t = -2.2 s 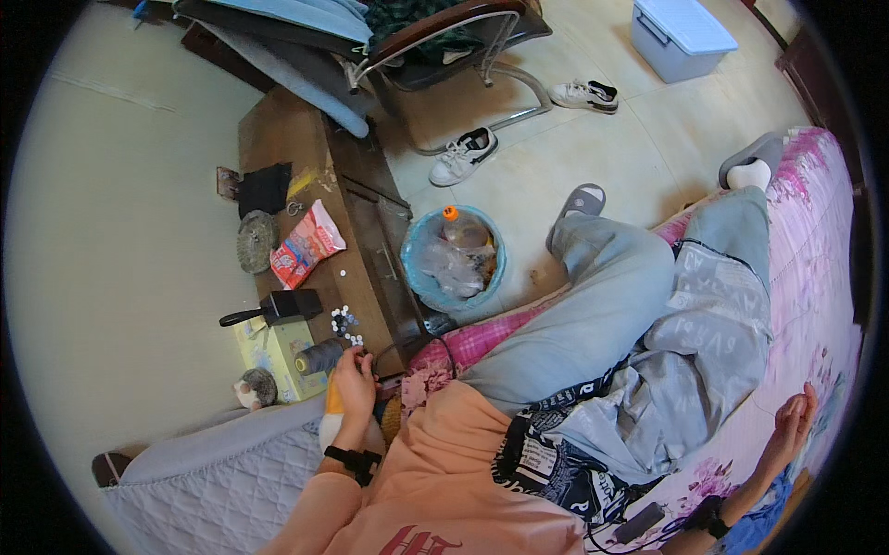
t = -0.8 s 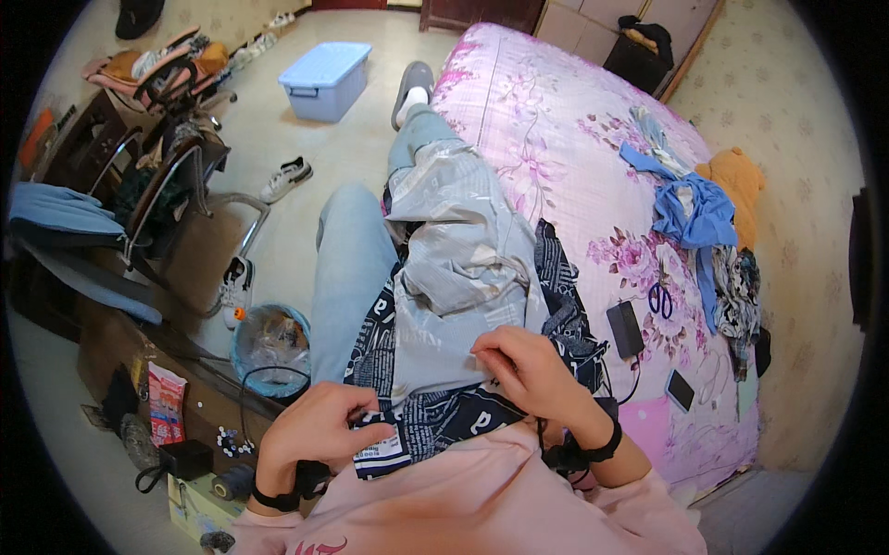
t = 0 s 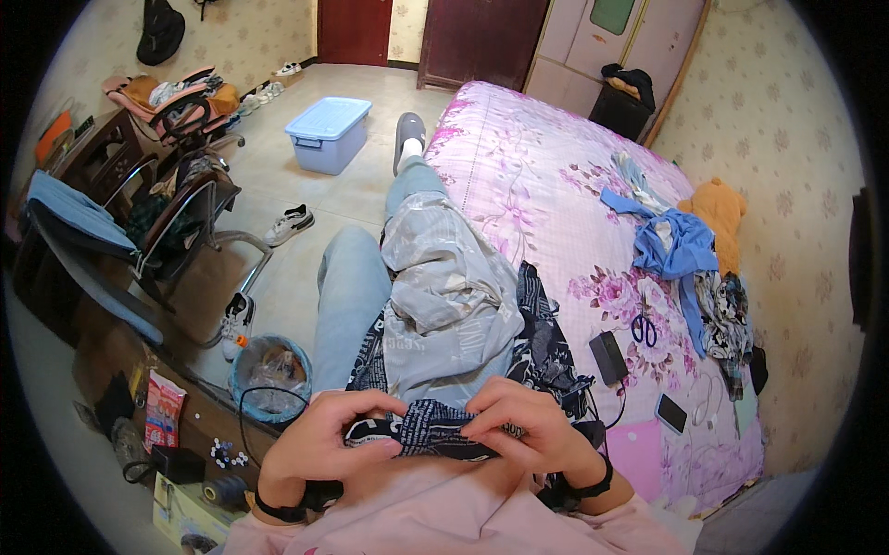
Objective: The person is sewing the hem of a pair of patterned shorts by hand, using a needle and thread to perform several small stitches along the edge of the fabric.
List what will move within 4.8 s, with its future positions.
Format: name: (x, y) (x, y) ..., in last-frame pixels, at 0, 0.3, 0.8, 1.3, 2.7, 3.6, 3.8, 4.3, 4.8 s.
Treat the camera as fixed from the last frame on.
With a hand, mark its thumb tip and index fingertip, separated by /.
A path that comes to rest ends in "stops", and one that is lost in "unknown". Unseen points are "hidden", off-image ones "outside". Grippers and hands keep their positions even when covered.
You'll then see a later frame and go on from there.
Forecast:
navy and white patterned shorts: (456, 344) (455, 347) (455, 340) (455, 342) (459, 330) (461, 347) (462, 345) (458, 345) (460, 303)
left hand: (398, 447)/(404, 412) (425, 441)/(428, 424) (412, 438)/(413, 424) (410, 447)/(418, 418) (431, 423)/(429, 414) (416, 425)/(416, 413) (418, 422)/(419, 413) (418, 431)/(419, 420) (469, 423)/(447, 410)
right hand: (476, 439)/(470, 431) (470, 447)/(464, 443) (484, 433)/(478, 427) (483, 434)/(479, 425) (454, 441)/(452, 432) (450, 448)/(449, 442) (450, 447)/(449, 443) (448, 442)/(447, 437) (483, 419)/(479, 414)

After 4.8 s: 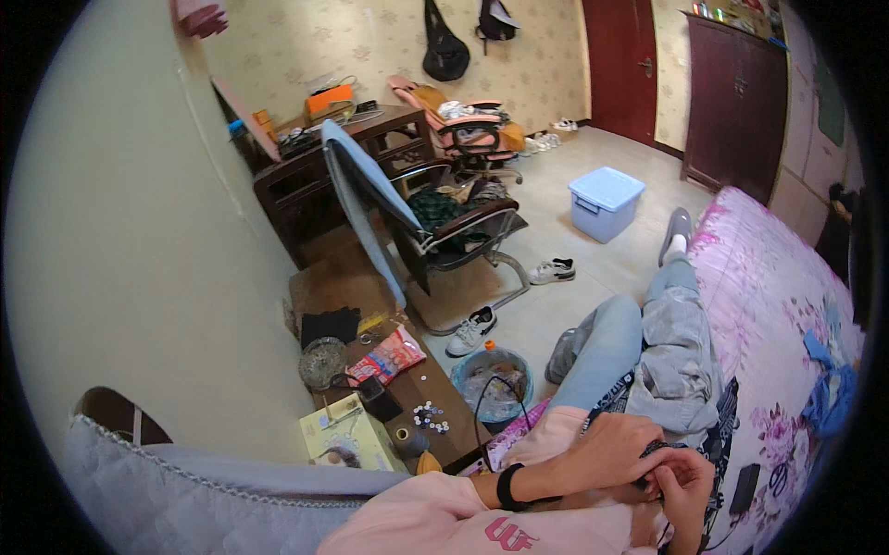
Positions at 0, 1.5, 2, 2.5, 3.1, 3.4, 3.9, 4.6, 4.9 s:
navy and white patterned shorts: (674, 382) (666, 406) (667, 396) (661, 393) (683, 399) (681, 405) stops
left hand: (656, 456)/(644, 445) (624, 440)/(624, 434) (625, 430)/(627, 422) (627, 436)/(629, 428) (641, 437)/(648, 426) (634, 443)/(639, 432) (636, 450)/(643, 441) (633, 451)/(638, 441) (634, 444)/(634, 436)

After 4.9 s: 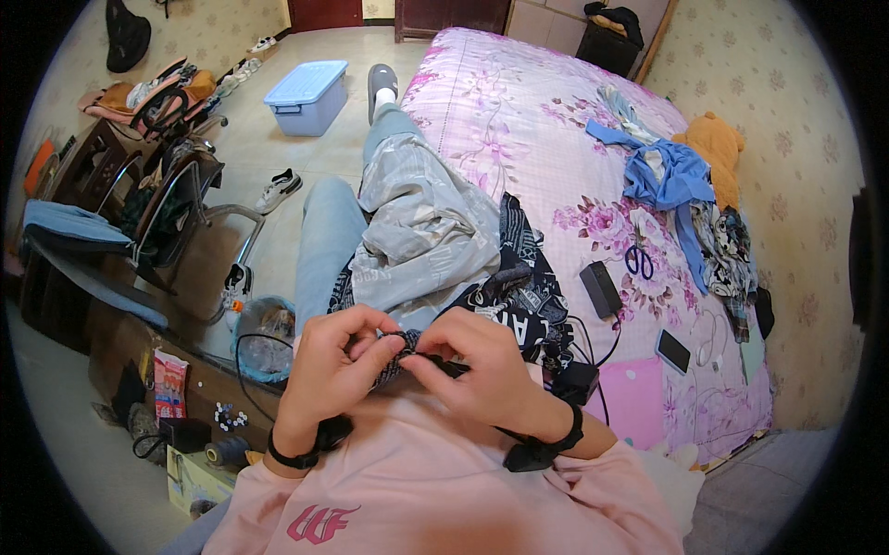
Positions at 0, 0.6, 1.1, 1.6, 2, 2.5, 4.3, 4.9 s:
navy and white patterned shorts: (433, 271) (441, 270) (437, 268) (437, 268) (433, 274) (409, 291) (405, 301) (407, 303)
sewing needle with thread: (408, 342) (413, 346) (429, 342) hidden hidden hidden hidden hidden
left hand: (395, 342)/(388, 333) (381, 339)/(375, 332) (391, 352)/(387, 332) (428, 273)/(421, 257) (395, 367)/(370, 361) (376, 411)/(372, 397) (344, 438)/(365, 429) (343, 451)/(365, 424)
right hand: (413, 355)/(427, 343) (434, 358)/(441, 358) (459, 348)/(456, 340) (456, 275)/(448, 258) (685, 98)/(683, 92) (387, 359)/(375, 357) (437, 415)/(395, 402) (432, 415)/(398, 408)

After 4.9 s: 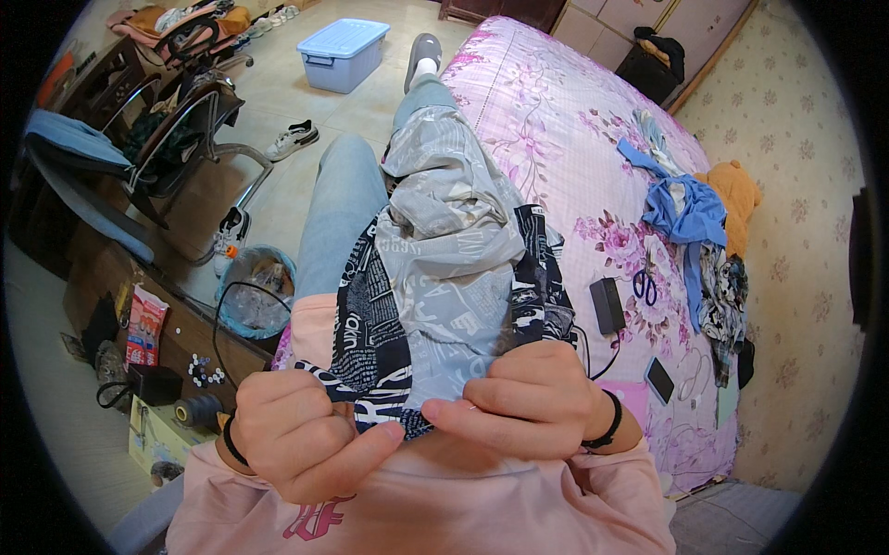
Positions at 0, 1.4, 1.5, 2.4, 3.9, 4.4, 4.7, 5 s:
navy and white patterned shorts: (451, 284) (442, 272) (440, 271) (449, 265) (472, 264) stops
small black button: hidden hidden hidden hidden hidden hidden (343, 297) (358, 311)
left hand: (353, 443)/(397, 420) (404, 414)/(411, 408) (403, 413)/(413, 405) (419, 368)/(415, 366) (376, 294)/(375, 302) (316, 275)/(327, 240) (341, 310)/(344, 269) (351, 314)/(362, 285)
right hand: (464, 413)/(436, 404) (444, 396)/(422, 388) (444, 399)/(423, 391) (452, 368)/(434, 354) (778, 307)/(768, 302) (762, 465)/(754, 459) unknown

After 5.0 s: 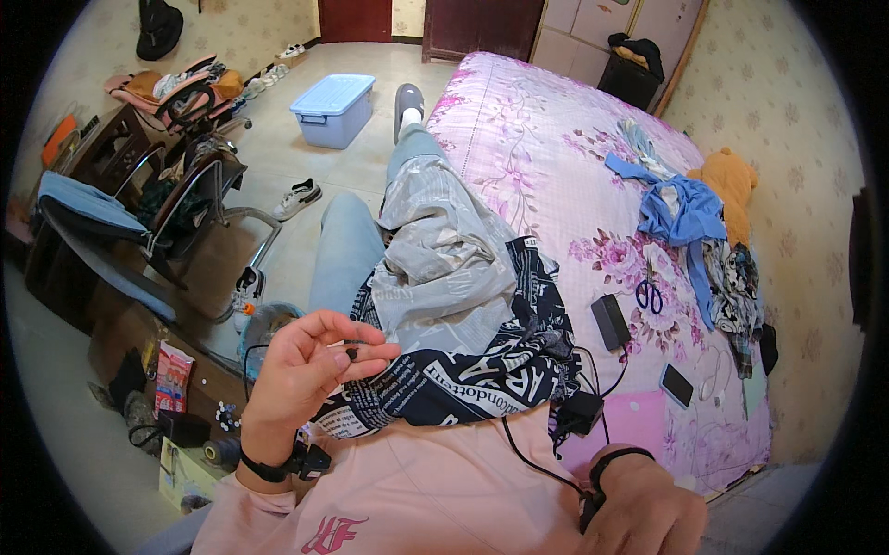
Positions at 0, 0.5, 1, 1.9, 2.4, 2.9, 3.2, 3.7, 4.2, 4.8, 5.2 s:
sewing needle with thread: hidden (670, 384) hidden hidden (426, 390) (424, 388) hidden hidden hidden hidden (469, 375)
small black button: (351, 354) hidden hidden hidden (422, 371) (426, 379) (426, 404) (435, 403) (442, 400) (444, 383) (433, 383)
left hand: (346, 356)/(353, 332) (275, 290)/(283, 282) (227, 297)/(229, 293) (347, 345)/(357, 328) (414, 375)/(405, 363) (414, 380)/(412, 380) (409, 418)/(412, 412) (426, 427)/(420, 416) (426, 416)/(431, 403) (416, 399)/(430, 387) (406, 403)/(422, 390)
right hand: outside (657, 474)/(644, 474) (614, 363)/(628, 353) (451, 377)/(462, 368) (434, 400)/(441, 387) (431, 397)/(436, 382) (432, 413)/(431, 395) (440, 413)/(436, 383) (441, 405)/(420, 381) (452, 372)/(446, 366) (497, 375)/(486, 377)

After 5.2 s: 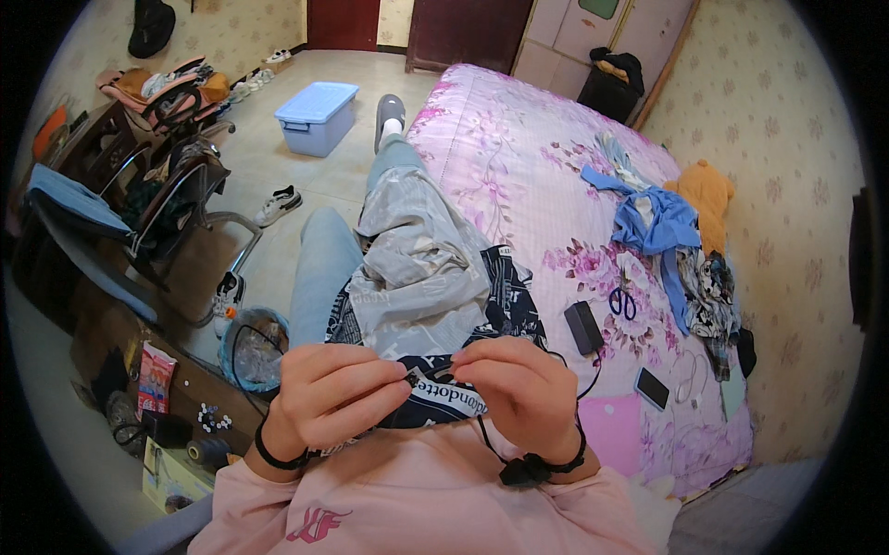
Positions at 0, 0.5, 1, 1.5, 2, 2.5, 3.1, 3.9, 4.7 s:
sewing needle with thread: (444, 370) (425, 386) (438, 400) (451, 415) (435, 422) (438, 420) (430, 424) (419, 408) hidden
small black button: (411, 377) (411, 394) (410, 411) (409, 428) (414, 445) (416, 441) (417, 436) (413, 413) hidden
left hand: (386, 397)/(401, 383) (384, 412)/(399, 400) (387, 427)/(402, 423) (383, 437)/(395, 440) (397, 429)/(410, 456) (389, 455)/(405, 448) (389, 452)/(405, 444) (389, 430)/(400, 419) (401, 379)/(399, 376)
right hand: (471, 371)/(461, 372) (452, 401)/(439, 383) (455, 406)/(437, 402) (451, 413)/(466, 410) (448, 436)/(445, 432) (457, 420)/(451, 423) (462, 435)/(452, 421) (451, 412)/(436, 398) (422, 391)/(423, 366)

